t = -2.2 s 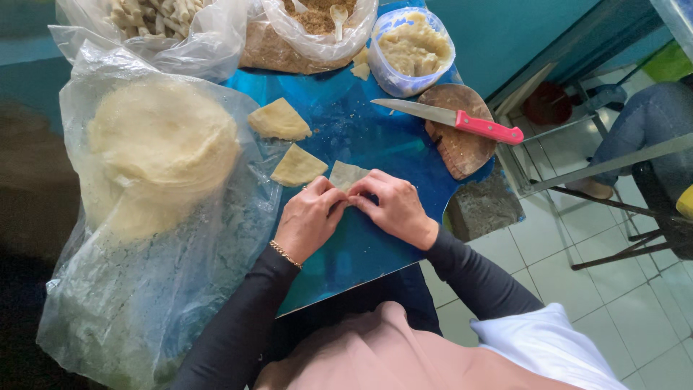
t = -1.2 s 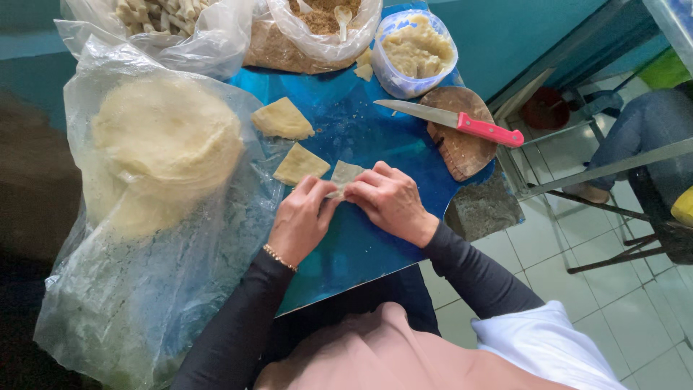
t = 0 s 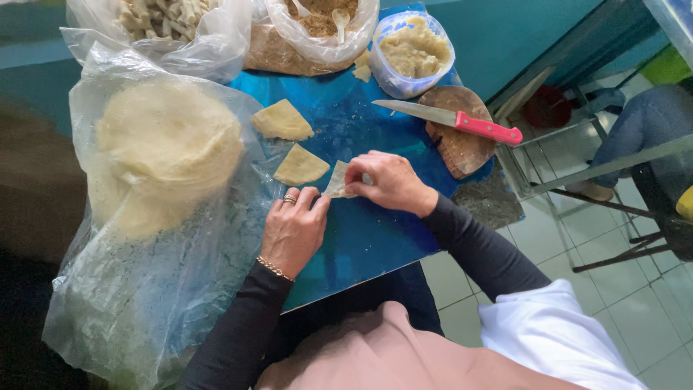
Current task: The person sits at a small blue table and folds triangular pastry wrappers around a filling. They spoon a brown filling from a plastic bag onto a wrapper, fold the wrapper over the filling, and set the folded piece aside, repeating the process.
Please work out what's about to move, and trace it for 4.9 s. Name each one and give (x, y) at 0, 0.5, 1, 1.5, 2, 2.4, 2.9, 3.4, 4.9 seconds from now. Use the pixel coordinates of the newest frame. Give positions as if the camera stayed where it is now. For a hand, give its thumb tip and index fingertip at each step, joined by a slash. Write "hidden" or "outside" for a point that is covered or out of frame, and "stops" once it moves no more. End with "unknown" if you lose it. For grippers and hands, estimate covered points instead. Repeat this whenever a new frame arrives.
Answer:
thin pastry wrapper: (349, 188) (354, 188) (352, 184) (371, 149) hidden hidden hidden hidden hidden
thin pastry wrapper: (339, 180) (339, 180) (339, 180) (339, 180) (339, 180) (347, 180) (348, 181) (354, 185) (354, 185)
left hand: (322, 210)/(325, 198) (323, 214)/(327, 199) (325, 213)/(327, 198) (322, 213)/(326, 198) (329, 215)/(331, 202) (327, 206)/(326, 203) (323, 197)/(325, 192) (335, 211)/(330, 205) (342, 219)/(342, 212)
right hand: (349, 188)/(353, 182) (365, 197)/(349, 187) (354, 190)/(351, 180) (378, 147)/(369, 147) (249, 1)/outside (369, 181)/(375, 177) (367, 184)/(371, 182) (416, 137)/(415, 118) (378, 172)/(346, 165)

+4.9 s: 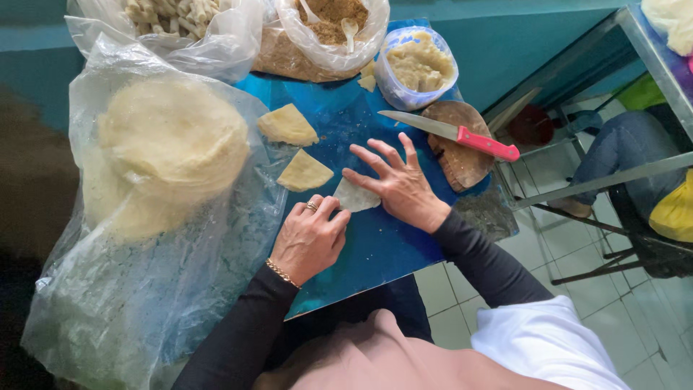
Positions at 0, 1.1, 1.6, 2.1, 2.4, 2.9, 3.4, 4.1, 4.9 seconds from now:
white plastic spoon: (350, 31) hidden (359, 24) (355, 23) (360, 23) (337, 33) (359, 29) (366, 171) (364, 194)
left hand: (341, 228)/(342, 220) (345, 235)/(348, 220) (346, 235)/(349, 221) (344, 233)/(344, 226) (343, 230)/(342, 225) (344, 230)/(343, 223) (344, 228)/(342, 223) (325, 206)/(325, 201) (327, 210)/(323, 207)
right hand: (378, 181)/(347, 173) (344, 36)/(358, 19) (370, 15)/(364, 18) (371, 21)/(369, 19) (375, 21)/(372, 19) (350, 27)/(346, 28) (377, 27)/(374, 25) (387, 172)/(381, 166) (390, 201)/(381, 194)

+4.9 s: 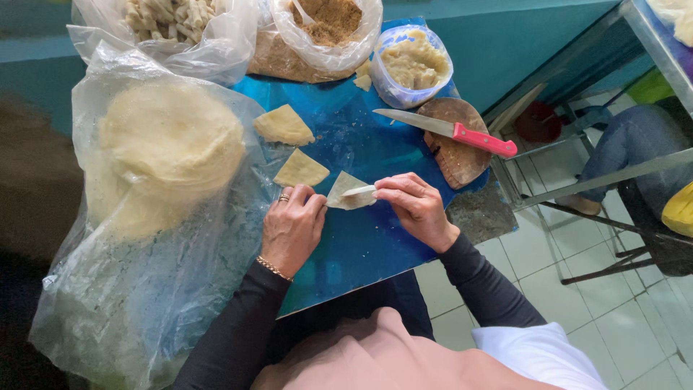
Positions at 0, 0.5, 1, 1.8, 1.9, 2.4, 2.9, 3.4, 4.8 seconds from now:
white plastic spoon: (361, 192) (362, 194) (373, 126) (335, 34) stops
thin pastry wrapper: (348, 192) (348, 192) (348, 192) (352, 192) (351, 192) (350, 193) (346, 187) (346, 187) (345, 172)
left hand: (325, 209)/(321, 205) (323, 207)/(319, 204) (333, 208)/(323, 207) (340, 209)/(335, 196) (338, 209)/(335, 194) (338, 210)/(342, 195) (342, 205)/(344, 200) (339, 188)/(333, 182) (340, 190)/(340, 182)
right hand: (387, 199)/(377, 192) (387, 203)/(377, 196) (396, 135)/(394, 125) (377, 195)/(382, 189) (373, 197)/(377, 191) (364, 206)/(362, 187) (352, 206)/(352, 197) (350, 190)/(349, 185) (354, 178)/(350, 167)

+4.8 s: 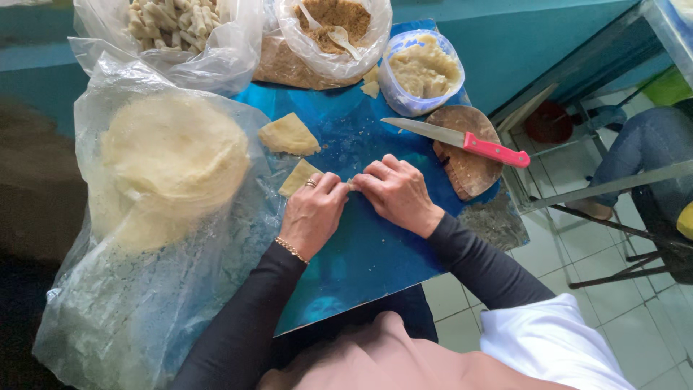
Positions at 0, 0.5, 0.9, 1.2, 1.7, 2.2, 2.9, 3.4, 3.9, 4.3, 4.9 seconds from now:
thin pastry wrapper: (351, 185) (348, 154) hidden hidden hidden hidden hidden hidden hidden hidden hidden
triangular pastry wrapper stack: (299, 177) (317, 182) (323, 179) (319, 178) (314, 166) (312, 162) (318, 163) (309, 169) (319, 168) stops
thin pastry wrapper: hidden hidden hidden hidden hidden hidden (348, 153) (351, 222) (356, 212) (355, 207) (343, 192)
left hand: (346, 200)/(346, 192) (302, 161)/(304, 160) (305, 172)/(299, 169) (302, 168)/(298, 165) (305, 165)/(305, 168) (315, 169)/(312, 157) (296, 161)/(299, 155) (300, 160)/(305, 153) (310, 165)/(312, 162) stops
right hand: (360, 187)/(356, 177) (353, 148)/(349, 137) unknown

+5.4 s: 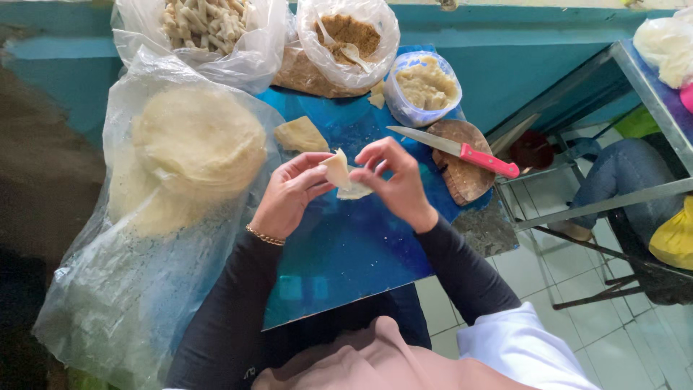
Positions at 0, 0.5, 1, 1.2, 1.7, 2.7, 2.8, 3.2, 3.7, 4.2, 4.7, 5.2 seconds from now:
triangular pastry wrapper stack: (337, 170) (341, 168) (345, 181) (341, 182) (329, 169) (321, 163) (334, 172) (371, 203) (379, 255) (370, 226) (372, 219) (372, 219)
thin pastry wrapper: hidden hidden hidden hidden (374, 172) (366, 200) stops
left hand: (323, 168)/(333, 157) (339, 175)/(337, 159) (339, 176)/(335, 170) (342, 178)/(333, 176) (307, 162)/(307, 159) (301, 158)/(299, 153) (314, 167)/(314, 162) (356, 208)/(353, 195) (363, 255)/(361, 230) (351, 231)/(353, 224) (348, 233)/(348, 222) (347, 229)/(346, 222)
right hand: (354, 169)/(363, 160) (349, 178)/(347, 170) (357, 178)/(348, 174) (354, 181)/(347, 176) (394, 164)/(385, 159) (367, 228)/(355, 211) (368, 216)/(361, 200) (387, 199)/(379, 195) (388, 250)/(385, 243) (365, 210)/(364, 203) (398, 154)/(388, 145) (413, 128)/(419, 119)

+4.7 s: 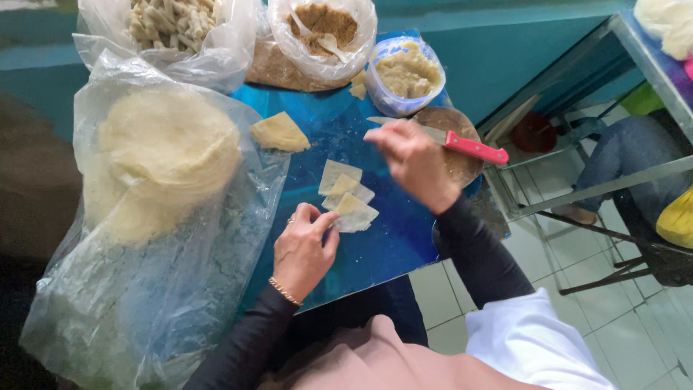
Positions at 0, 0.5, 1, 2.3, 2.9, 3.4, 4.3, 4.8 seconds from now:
left hand: (336, 229)/(336, 217) (335, 225)/(333, 217) (335, 225)/(333, 219) (337, 230)/(342, 210) (339, 231)/(343, 212) (341, 227)/(340, 199) stops
right hand: (383, 146)/(373, 136) (402, 117)/(408, 108) (404, 119)/(412, 102) (376, 197)/(344, 189) (372, 182)/(344, 174) (366, 166)/(335, 164) (419, 106)/(417, 98) (372, 154)/(335, 151)

